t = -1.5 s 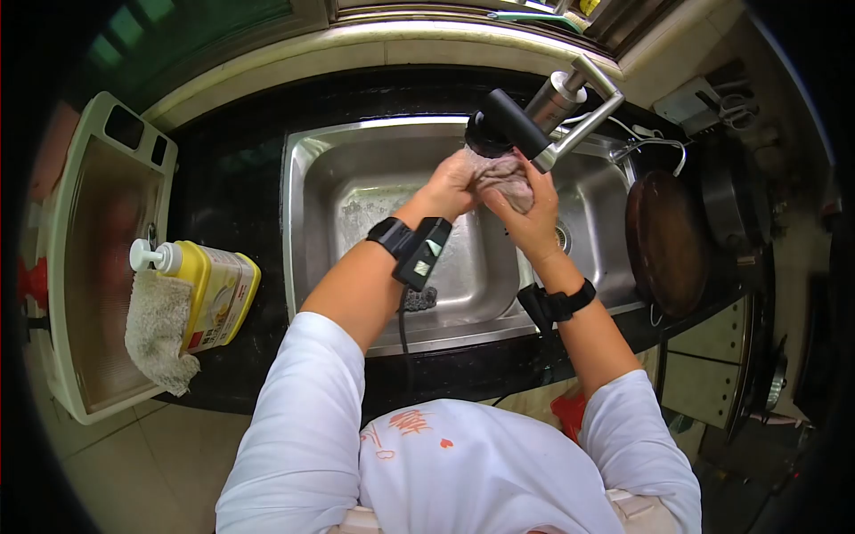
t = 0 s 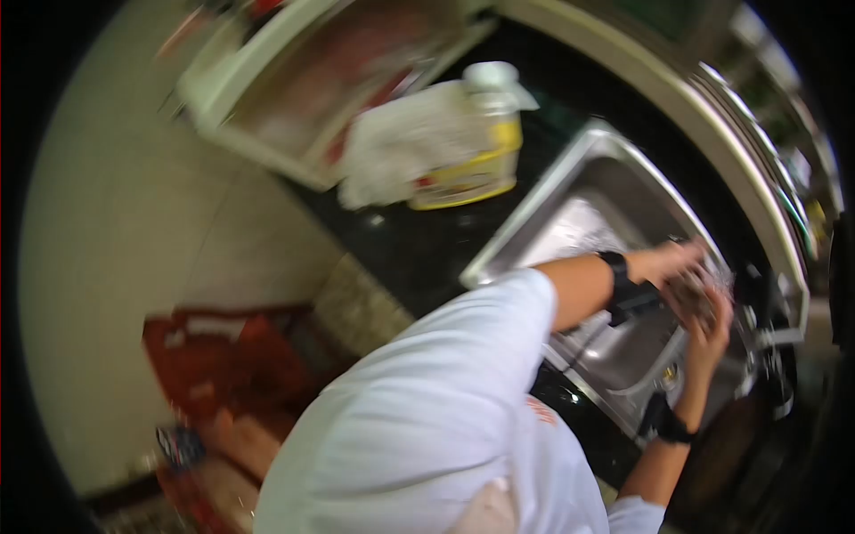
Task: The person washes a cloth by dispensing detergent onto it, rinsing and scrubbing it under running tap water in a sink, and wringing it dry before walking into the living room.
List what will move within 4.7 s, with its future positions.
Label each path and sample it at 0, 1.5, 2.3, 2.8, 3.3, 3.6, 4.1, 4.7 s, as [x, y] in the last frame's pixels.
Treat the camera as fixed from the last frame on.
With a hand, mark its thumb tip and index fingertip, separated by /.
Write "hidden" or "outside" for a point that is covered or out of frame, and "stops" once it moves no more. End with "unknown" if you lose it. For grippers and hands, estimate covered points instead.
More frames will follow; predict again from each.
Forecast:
pinkish-grey cloth: [689, 294] [708, 287] [697, 295] [692, 311] [684, 295] [703, 293] [700, 292] [697, 300]
left hand: [705, 258]/[702, 270] [716, 244]/[718, 289] [710, 289]/[715, 303] [708, 311]/[701, 322] [700, 293]/[702, 301] [726, 266]/[727, 275] [725, 267]/[726, 284] [719, 273]/[717, 305]
right hand: [697, 305]/[714, 286] [705, 295]/[712, 278] [711, 290]/[698, 275] [714, 284]/[708, 272] [704, 291]/[704, 290] [732, 335]/[732, 336] [751, 326]/[755, 328] [751, 327]/[744, 338]

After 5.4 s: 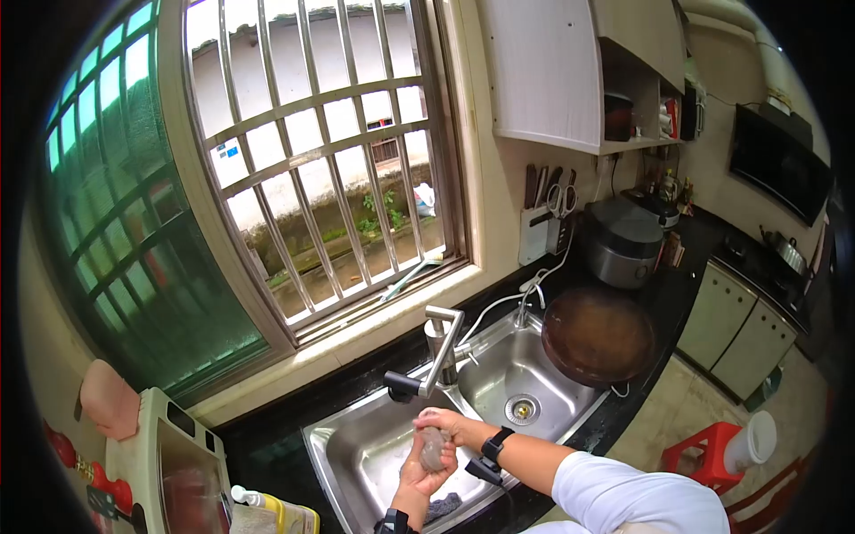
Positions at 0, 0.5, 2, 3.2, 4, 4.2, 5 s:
pinkish-grey cloth: [430, 449] [431, 469] [412, 478] [423, 511] [599, 444] [669, 423] [754, 414]
left hand: [420, 433]/[444, 435] [445, 460]/[441, 459] [408, 474]/[433, 481] [430, 498]/[434, 503] [593, 443]/[591, 441] [662, 423]/[662, 419] [764, 394]/[765, 404]
right hand: [417, 416]/[419, 416] [404, 447]/[408, 439] [395, 455]/[380, 451] [410, 492]/[409, 489] [620, 433]/[613, 416] [683, 420]/[680, 412] [760, 400]/[751, 401]

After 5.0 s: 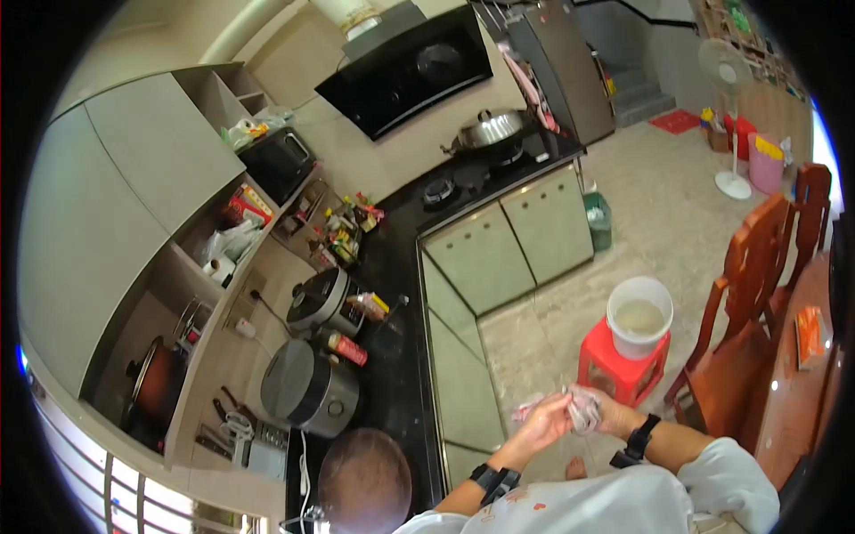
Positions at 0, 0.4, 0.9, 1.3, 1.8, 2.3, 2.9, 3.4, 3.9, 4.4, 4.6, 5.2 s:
pinkish-grey cloth: [577, 410] [579, 361] [533, 299] [597, 329] [591, 347] [622, 321] [726, 284] [733, 231] [739, 229] [750, 231] [746, 225] [716, 217]
left hand: [566, 389]/[581, 388] [556, 345]/[562, 347] [474, 265]/[497, 249] [539, 331]/[526, 317] [609, 366]/[618, 342] [615, 314]/[619, 300] [606, 333]/[605, 330] [554, 356]/[547, 351] [493, 320]/[490, 317] [520, 262]/[521, 258] [530, 234]/[532, 232] [588, 191]/[593, 193]
right hand: [574, 377]/[561, 393] [582, 344]/[577, 341] [611, 337]/[611, 333] [619, 310]/[611, 308] [596, 354]/[583, 323] [634, 344]/[640, 294] [725, 275]/[735, 253] [737, 221]/[740, 198] [746, 220]/[753, 196] [755, 231]/[770, 209] [751, 232]/[768, 211] [719, 216]/[737, 203]

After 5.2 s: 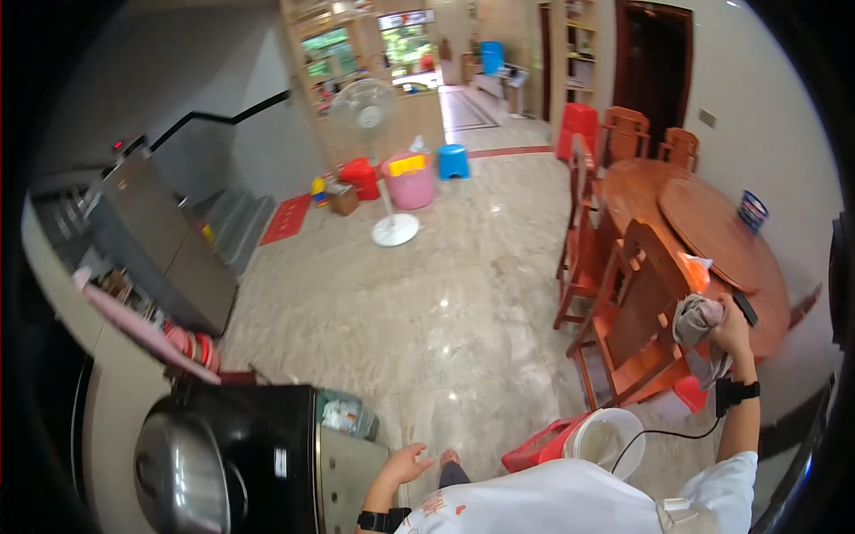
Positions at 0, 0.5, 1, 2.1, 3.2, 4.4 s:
pinkish-grey cloth: [697, 327] [663, 313] [540, 216] [309, 184] [214, 293] hidden
left hand: [432, 458]/[422, 445] [421, 346]/[418, 338] [392, 280]/[388, 275] [282, 256]/[278, 261] [212, 293]/[211, 298] [283, 313]/[284, 312]
right hand: [714, 327]/[719, 298] [687, 318]/[697, 277] [553, 210]/[552, 188] [313, 178]/[304, 174] [265, 219]/[255, 226] [429, 207]/[432, 211]

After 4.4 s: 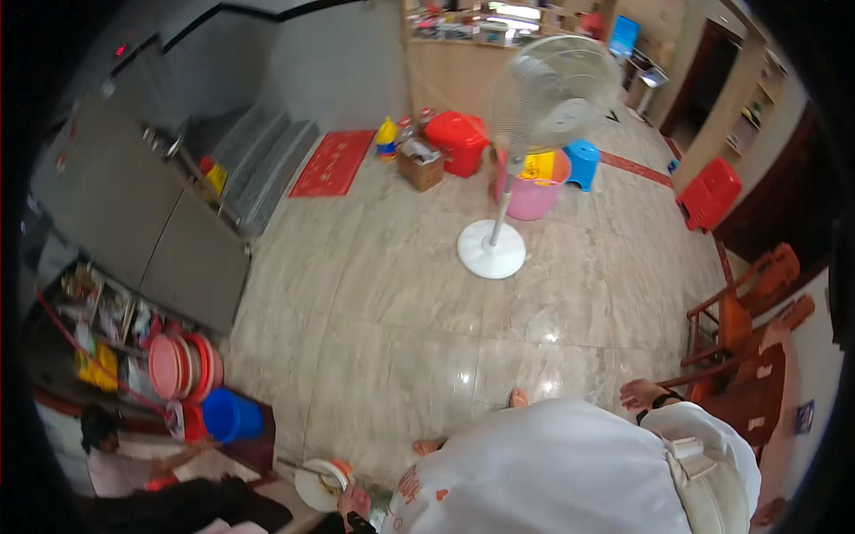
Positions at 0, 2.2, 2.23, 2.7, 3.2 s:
left hand: [351, 479]/[354, 482] [611, 197]/[609, 201] [610, 194]/[608, 198] [624, 120]/[622, 123] [603, 120]/[602, 123]

